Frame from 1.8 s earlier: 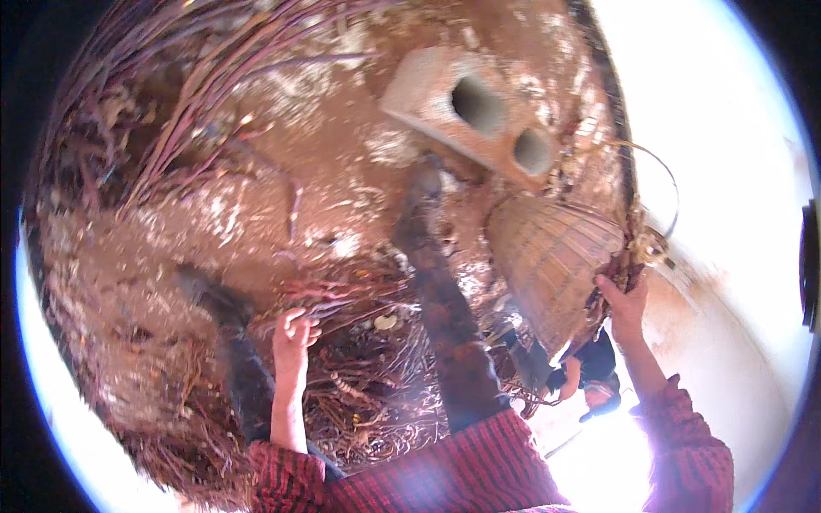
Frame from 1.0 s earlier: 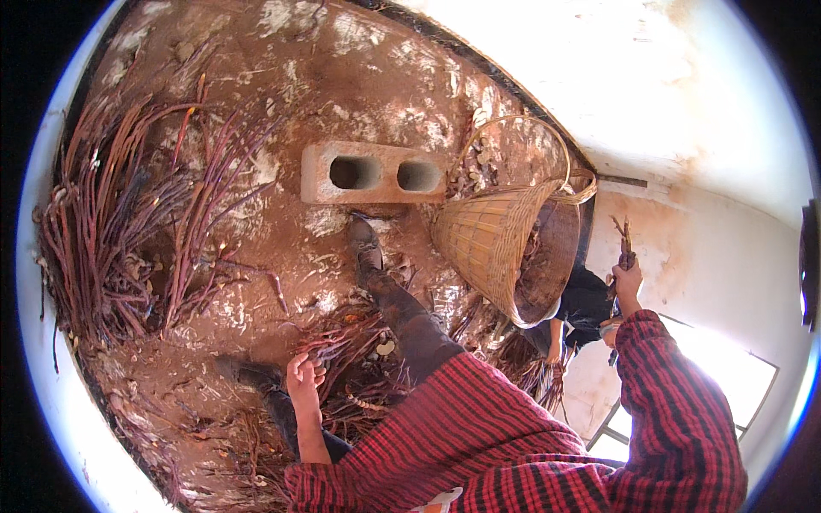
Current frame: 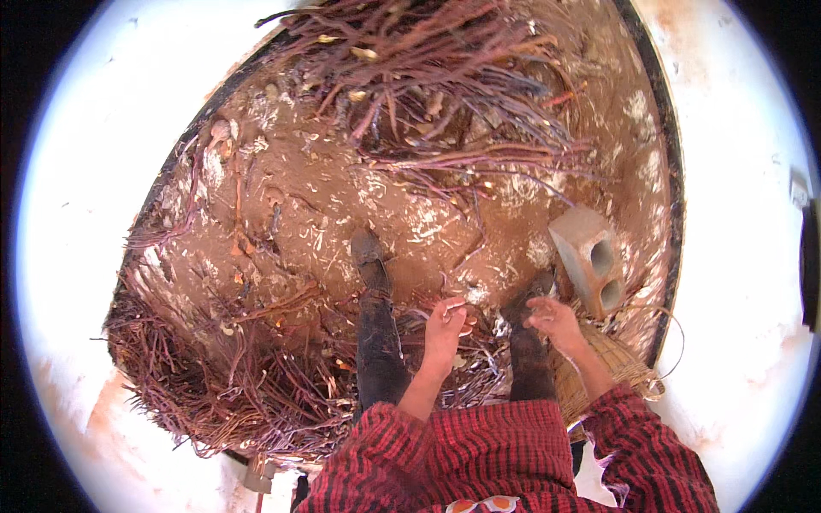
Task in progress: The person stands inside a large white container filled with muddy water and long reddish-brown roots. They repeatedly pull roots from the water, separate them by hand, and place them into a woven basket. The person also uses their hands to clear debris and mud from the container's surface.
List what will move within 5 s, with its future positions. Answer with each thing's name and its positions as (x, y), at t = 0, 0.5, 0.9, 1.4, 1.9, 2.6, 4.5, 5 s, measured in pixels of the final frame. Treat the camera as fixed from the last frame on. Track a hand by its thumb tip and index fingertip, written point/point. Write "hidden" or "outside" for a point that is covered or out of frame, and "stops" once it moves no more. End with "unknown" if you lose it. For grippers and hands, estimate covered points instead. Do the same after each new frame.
thin bent reddish root: (481, 239) (481, 239) (481, 239) (467, 244) (485, 257) (469, 310) (476, 282) (414, 295)
bundle of long purple roots: (475, 159) (475, 159) (475, 159) (475, 159) (476, 137) (457, 138) stops
short dark straight root: hidden hidden (446, 186) (446, 186) (446, 186) (435, 182) (470, 237) (402, 240)
left hand: (462, 309)/(462, 302) (435, 253)/(437, 251) (430, 208)/(421, 217) (415, 185)/(406, 194) (431, 136)/(431, 137) (420, 188)/(422, 178) (384, 262)/(384, 259) (322, 279)/(320, 278)
right hand: (530, 317)/(529, 304) (483, 229)/(483, 223) (474, 230)/(476, 213) (467, 220)/(469, 215) (509, 224)/(512, 220) (481, 294)/(483, 287) (470, 258)/(474, 261) (408, 264)/(414, 269)

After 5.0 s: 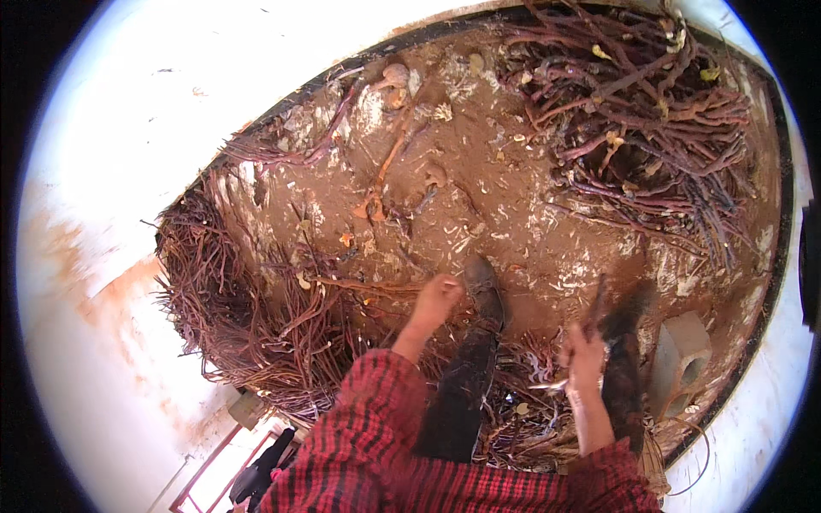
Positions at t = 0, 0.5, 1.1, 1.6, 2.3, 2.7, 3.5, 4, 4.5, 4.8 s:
thin bent reddish root: (568, 359) (475, 304) (461, 267) (474, 262) (498, 255) (471, 274) (446, 278) (445, 277) (467, 266) (475, 263)
short dark straight root: (595, 308) (499, 261) (490, 255) (508, 248) (537, 263) (520, 288) (511, 274) (516, 270) (509, 250) (511, 237)
long twisted orange-brown root: (386, 167) (386, 167) (434, 107) (336, 83) (581, 106) stops
round muddy tuber: (395, 74) (395, 74) (395, 74) (395, 74) (395, 74) (395, 74) (376, 81) (405, 105) (460, 221) (478, 227)
left hand: (457, 290)/(453, 286) (399, 224)/(390, 224) (417, 138)/(407, 131) (302, 41)/(306, 35) (573, 74)/(575, 80) (473, 80)/(478, 62) (397, 100)/(394, 85) (419, 124)/(401, 107) (474, 225)/(472, 220) (472, 198)/(491, 221)
right hand: (573, 325)/(573, 331) (479, 273)/(479, 277) (461, 249)/(461, 256) (478, 241)/(476, 252) (503, 237)/(504, 242) (481, 255)/(481, 260) (472, 243)/(470, 248) (470, 243)/(469, 247) (484, 229)/(488, 230) (459, 239)/(486, 230)

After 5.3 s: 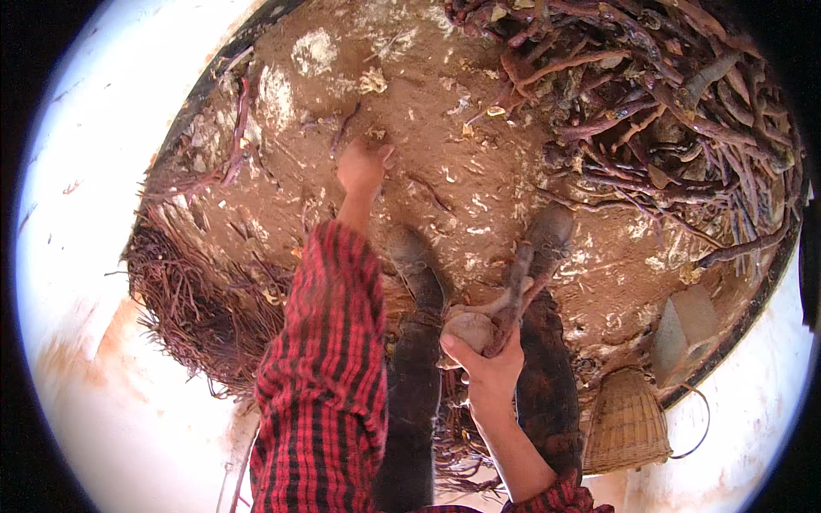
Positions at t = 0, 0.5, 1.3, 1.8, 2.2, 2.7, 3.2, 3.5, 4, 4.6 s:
short dark straight root: (516, 285) (491, 294) (474, 278) (480, 276) (497, 281) (492, 279) (476, 280) (481, 273) (476, 275) (483, 283)
round muddy tuber: (470, 331) (438, 338) (422, 340) (452, 339) (458, 337) (448, 335) (436, 335) (439, 331) (434, 328) (446, 344)
handful of short root pieces: hidden hidden hidden hidden (430, 186) (369, 213) (311, 203) (332, 167) (336, 118) (347, 149)
left hand: (382, 152)/(361, 151) (369, 227)/(350, 211) (420, 303)/(432, 283) (435, 243)/(434, 233) (445, 201)/(448, 194) (382, 208)/(361, 212) (327, 213)/(311, 208) (346, 170)/(331, 160) (349, 123)/(342, 114) (353, 158)/(340, 153)
right hand: (446, 335)/(480, 308) (424, 344)/(458, 312) (413, 351)/(441, 305) (445, 338)/(472, 312) (453, 333)/(478, 314) (448, 333)/(472, 313) (437, 338)/(465, 313) (443, 332)/(467, 310) (438, 333)/(459, 310) (442, 345)/(467, 317)

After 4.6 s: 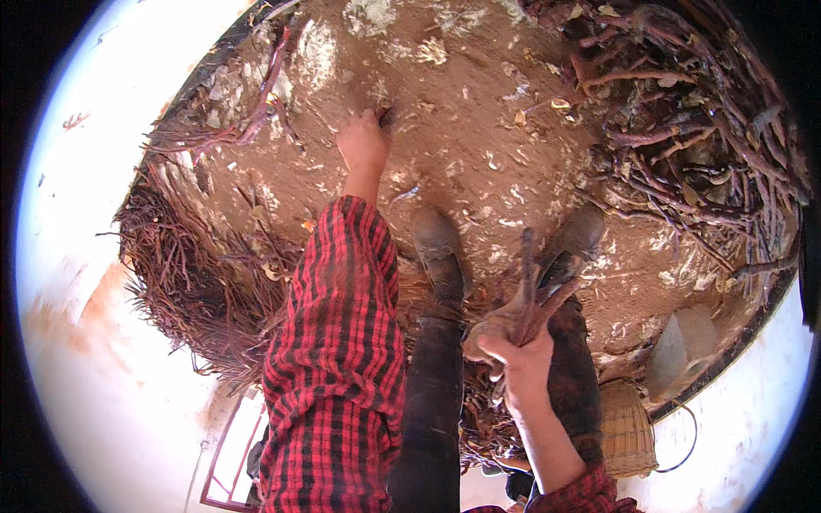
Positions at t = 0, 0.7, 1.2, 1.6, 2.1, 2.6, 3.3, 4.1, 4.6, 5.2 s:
short dark straight root: (527, 273) (520, 297) (520, 293) (529, 293) (537, 284) (532, 286) (530, 274) (378, 476) outside outside
round muddy tuber: (491, 333) (486, 357) (488, 353) (493, 349) (499, 343) (495, 343) (499, 337) (414, 506) outside outside
handful of short root pieces: (382, 119) (386, 243) (410, 188) (416, 188) (419, 229) (426, 172) (452, 270) (392, 491) outside outside
left hand: (387, 130)/(374, 123) (402, 244)/(390, 248) (414, 210)/(395, 190) (420, 209)/(400, 200) (427, 249)/(422, 235) (432, 200)/(409, 181) (462, 276)/(454, 238) (373, 493)/(383, 418) outside/(446, 482) outside
right hand: (479, 335)/(505, 308) (480, 357)/(502, 332) (480, 354)/(502, 327) (485, 352)/(509, 326) (492, 347)/(516, 318) (487, 341)/(512, 315) (489, 343)/(511, 305) outside/(410, 473) outside/(427, 509) outside

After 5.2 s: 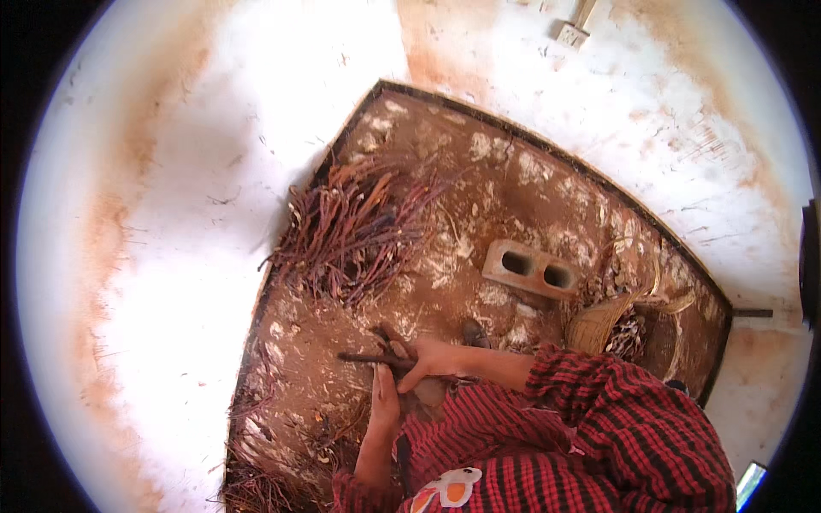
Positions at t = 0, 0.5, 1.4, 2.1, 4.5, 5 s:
short dark straight root: (372, 359) (414, 311) hidden hidden hidden hidden
round muddy tuber: (428, 391) (473, 371) hidden hidden hidden hidden
handful of short root pieces: (398, 374) (444, 352) (533, 270) hidden hidden hidden
left hand: (377, 366)/(393, 356) (481, 376)/(447, 320) (441, 312)/(447, 298) (405, 351)/(406, 346) unknown
right hand: (400, 389)/(401, 376) (441, 360)/(418, 326) (540, 301)/(525, 283) (651, 345)/(660, 339) unknown

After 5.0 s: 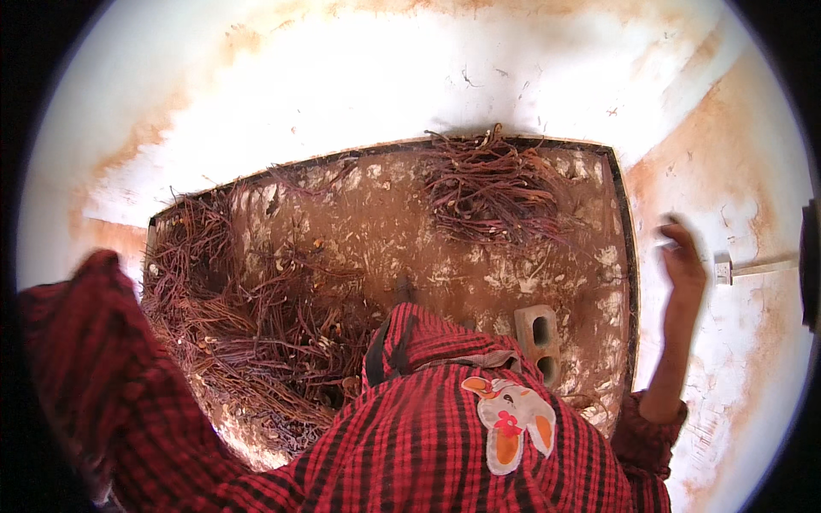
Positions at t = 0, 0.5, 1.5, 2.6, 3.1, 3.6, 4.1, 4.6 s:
right hand: (666, 251)/(664, 226) (552, 348)/(554, 341) (565, 310)/(570, 301) (544, 349)/(542, 345) (536, 362)/(536, 358) (456, 257)/(459, 253) (473, 242)/(474, 242) (415, 156)/(418, 157)

